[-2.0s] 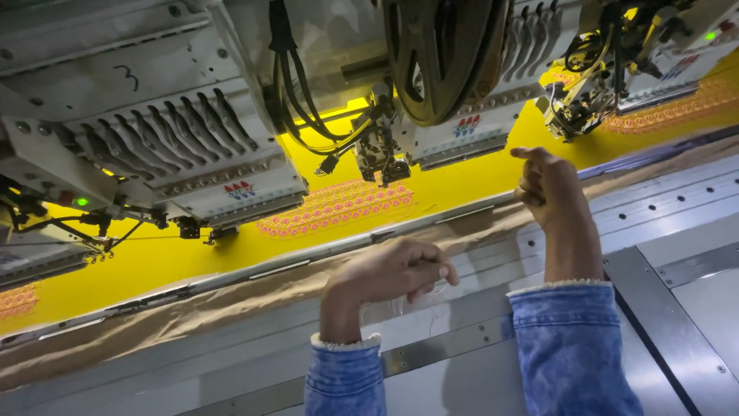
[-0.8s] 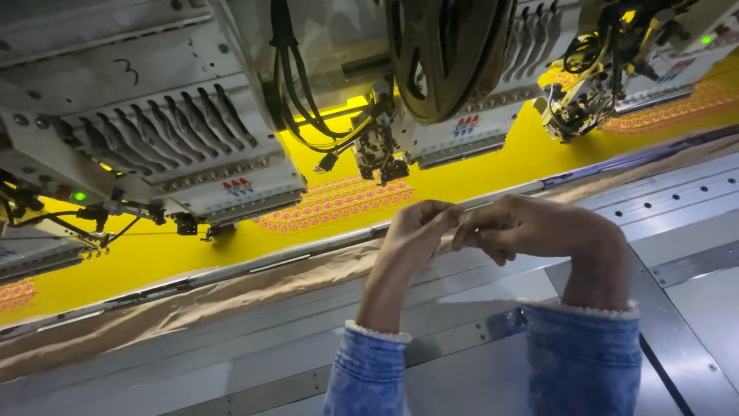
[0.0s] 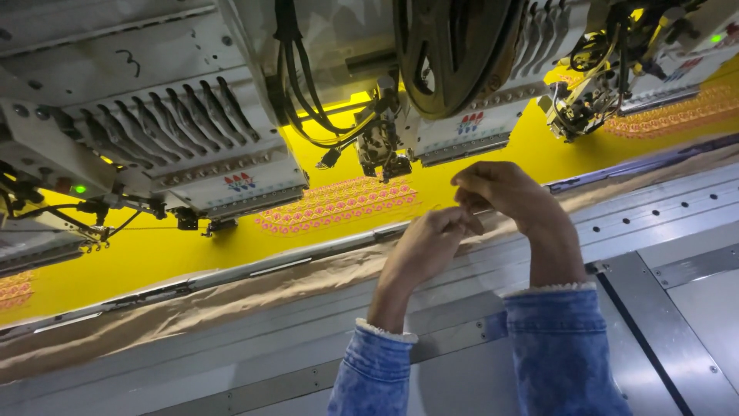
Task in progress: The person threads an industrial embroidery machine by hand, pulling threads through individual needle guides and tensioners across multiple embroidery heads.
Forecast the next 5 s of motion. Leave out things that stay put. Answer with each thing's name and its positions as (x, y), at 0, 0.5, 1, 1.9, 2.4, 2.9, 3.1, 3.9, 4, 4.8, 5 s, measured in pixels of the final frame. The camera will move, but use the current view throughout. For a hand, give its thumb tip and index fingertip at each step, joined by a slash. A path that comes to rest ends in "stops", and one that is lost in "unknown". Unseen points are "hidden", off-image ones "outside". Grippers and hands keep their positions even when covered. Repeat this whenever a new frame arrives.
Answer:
tangle of loose pale thread scraps: hidden hidden hidden hidden hidden hidden hidden hidden hidden (366, 337) (390, 374)
left hand: (465, 225)/(479, 220) (437, 223)/(456, 222) (416, 229)/(431, 227) (407, 223)/(426, 219) (401, 234)/(415, 230) (413, 250)/(432, 254) (410, 245)/(427, 249) (414, 240)/(433, 238) (417, 238)/(435, 238) (347, 307)/(355, 323) (324, 341)/(332, 369)
right hand: (455, 178)/(452, 182) (425, 161)/(425, 165) (415, 173)/(415, 179) (425, 163)/(425, 171) (408, 172)/(408, 177) (440, 161)/(434, 163) (438, 152)/(432, 156) (413, 172)/(409, 172) (414, 170)/(407, 173) (376, 338)/(378, 370) (373, 339)/(379, 368)

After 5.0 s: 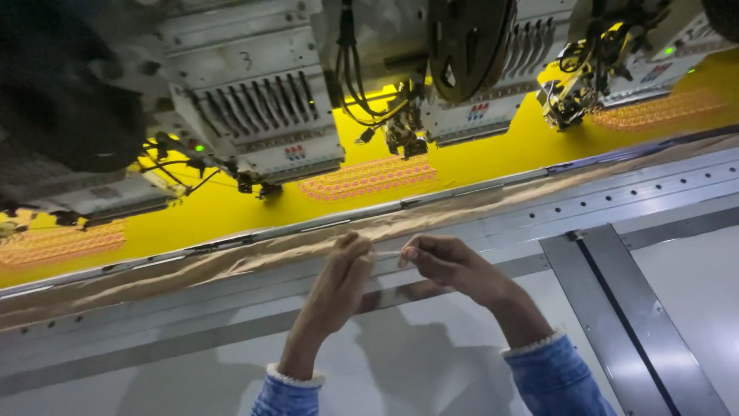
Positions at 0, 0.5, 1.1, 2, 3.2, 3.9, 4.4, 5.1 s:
tangle of loose pale thread scraps: (413, 272) (488, 352) outside (562, 324) (544, 277) (504, 316) (480, 244) (467, 259)
left hand: (369, 251)/(373, 270) (364, 371)/(373, 375) outside (542, 306)/(554, 310) (524, 244)/(539, 275) (494, 296)/(481, 313) (469, 233)/(470, 248) (453, 235)/(458, 245)
right hand: (403, 248)/(405, 271) (388, 398)/(385, 410) outside (664, 368)/(656, 376) (529, 359)/(500, 255) (509, 307)/(495, 306) (474, 160)/(467, 159) (466, 159)/(459, 156)

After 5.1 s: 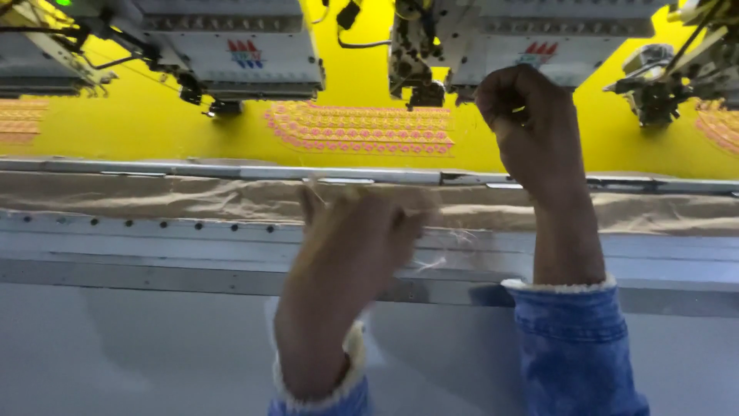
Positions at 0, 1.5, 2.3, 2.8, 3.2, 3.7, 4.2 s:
tangle of loose pale thread scraps: (442, 251) (463, 229) (449, 235) (457, 237) (452, 236) (447, 244) (458, 237)
thin white embroidery thread strand: hidden (463, 70) (459, 43) (460, 45) (481, 55) (473, 55) (466, 55)
left hand: (432, 214)/(438, 229) (469, 87)/(479, 65) (468, 81)/(477, 75) (474, 83)/(480, 79) (476, 84)/(488, 76) (476, 97)/(483, 99) (478, 73)/(486, 66)
right hand: (491, 113)/(482, 104) (485, 84)/(478, 54) outside (550, 31)/(570, 4) (542, 2)/outside (521, 24)/(530, 47) (525, 3)/(524, 2)

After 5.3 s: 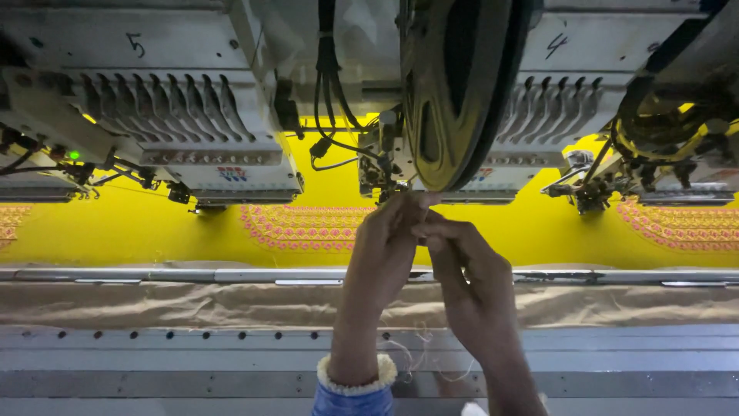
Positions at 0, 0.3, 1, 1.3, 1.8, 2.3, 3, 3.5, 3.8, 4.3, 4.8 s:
tangle of loose pale thread scraps: (425, 352) (409, 361) (429, 366) (442, 374) (453, 382) hidden hidden outside outside outside outside
thin white embroidery thread strand: (420, 210) (447, 200) (437, 281) (435, 294) (457, 275) (461, 352) (477, 360) (454, 359) (449, 360) (439, 330) (445, 225)
left hand: (418, 214)/(442, 201) (436, 213)/(453, 199) (408, 303)/(412, 309) (419, 339)/(437, 332) (442, 371)/(445, 364) outside (428, 409)/(436, 405) outside outside (421, 337)/(420, 296) (443, 235)/(448, 225)
right hand: (433, 242)/(418, 234) (437, 348)/(422, 365) (485, 287)/(488, 261) (484, 263)/(444, 243) (490, 296)/(477, 289) (480, 364)/(463, 355) (496, 375)/(476, 362) (474, 373)/(457, 364) (468, 374)/(450, 365) (482, 381)/(455, 361) (488, 318)/(503, 243)

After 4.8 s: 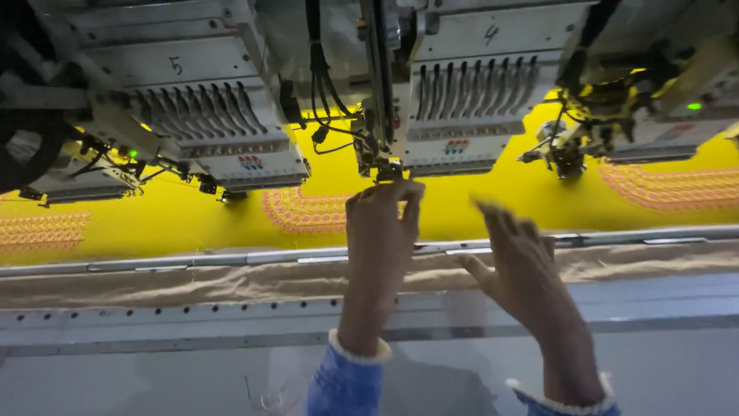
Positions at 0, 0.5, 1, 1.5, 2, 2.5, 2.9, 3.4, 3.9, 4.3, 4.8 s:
thin white embroidery thread strand: (420, 185) (434, 153) (426, 148) (435, 138) (452, 96) (450, 98) (451, 90) (445, 92) (443, 89) (437, 107) (419, 181)
left hand: (419, 193)/(423, 185) (426, 151)/(424, 153) (415, 147)/(420, 166) (421, 139)/(424, 136) (432, 107)/(436, 76) (423, 101)/(430, 79) (423, 97)/(431, 69) (420, 100)/(430, 70) (427, 112)/(427, 79) (431, 125)/(421, 110) (421, 194)/(414, 189)
right hand: (463, 261)/(473, 199) (454, 173)/(439, 164) (439, 161)/(435, 150) (449, 143)/(449, 139) (468, 103)/(468, 100) (468, 108)/(469, 104) (465, 98)/(468, 93) (461, 101)/(463, 95) (455, 92)/(458, 79) (457, 113)/(451, 90) (426, 189)/(427, 192)

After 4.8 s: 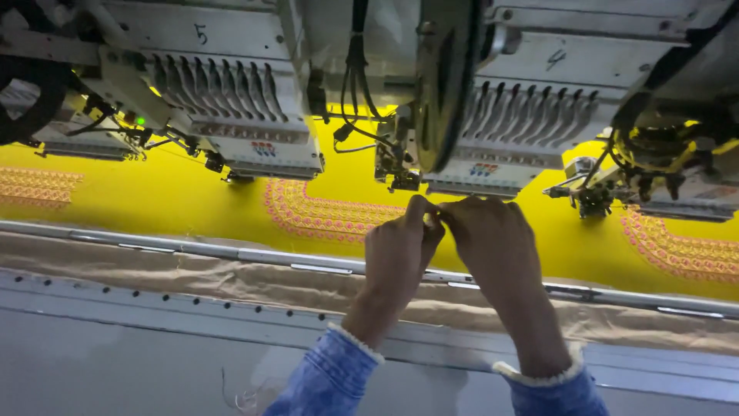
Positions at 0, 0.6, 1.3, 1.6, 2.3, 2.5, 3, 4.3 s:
thin white embroidery thread strand: (435, 206) (447, 175) (450, 168) stops
left hand: (436, 221)/(429, 215) (434, 167)/(442, 166) (449, 164)/(444, 194) (450, 180)/(452, 181) (439, 164)/(436, 180) (434, 165)/(437, 173) (428, 155)/(438, 206) (431, 155)/(440, 179)
right hand: (442, 215)/(441, 219) (472, 164)/(473, 160) (467, 179)/(470, 185) (465, 179)/(469, 184) (459, 174)/(460, 174) (462, 168)/(473, 185) (468, 180)/(464, 178) (463, 163)/(468, 169)

